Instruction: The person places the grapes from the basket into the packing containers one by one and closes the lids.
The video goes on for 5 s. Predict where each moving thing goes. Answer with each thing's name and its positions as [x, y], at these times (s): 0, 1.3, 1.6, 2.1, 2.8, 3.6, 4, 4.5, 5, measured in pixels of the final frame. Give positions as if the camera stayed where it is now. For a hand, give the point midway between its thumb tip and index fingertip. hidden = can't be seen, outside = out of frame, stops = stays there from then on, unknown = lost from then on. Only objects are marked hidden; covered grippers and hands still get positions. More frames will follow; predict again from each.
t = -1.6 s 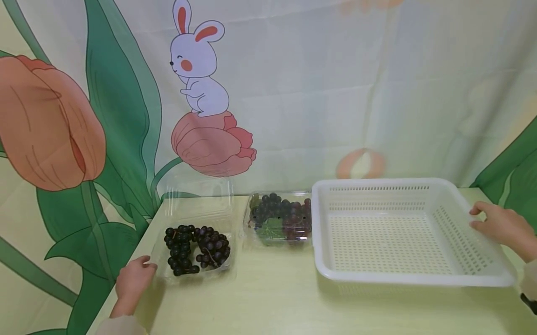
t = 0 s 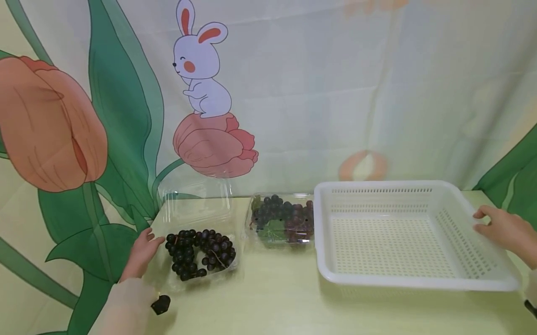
left hand: [163, 225] [167, 211] [166, 210] [165, 209] [160, 214] [145, 212] [147, 218] [157, 232] [158, 242]
right hand: [446, 218] [447, 218] [446, 217] [447, 218] [428, 209] [312, 223] [278, 233] [257, 244] [245, 251]

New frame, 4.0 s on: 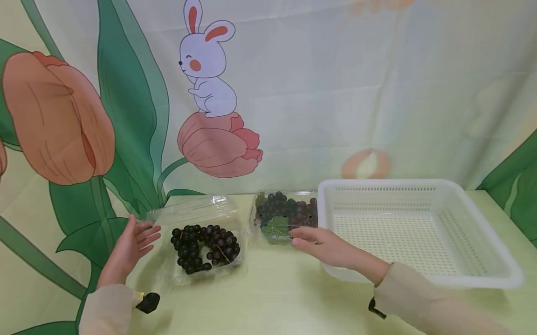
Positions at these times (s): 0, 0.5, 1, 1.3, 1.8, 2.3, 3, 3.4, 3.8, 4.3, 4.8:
left hand: [153, 213] [163, 227] [163, 237] [164, 242] [166, 246] [166, 249] [165, 253] stops
right hand: [282, 229] [261, 239] [249, 246] [244, 249] [240, 249] [239, 249] stops

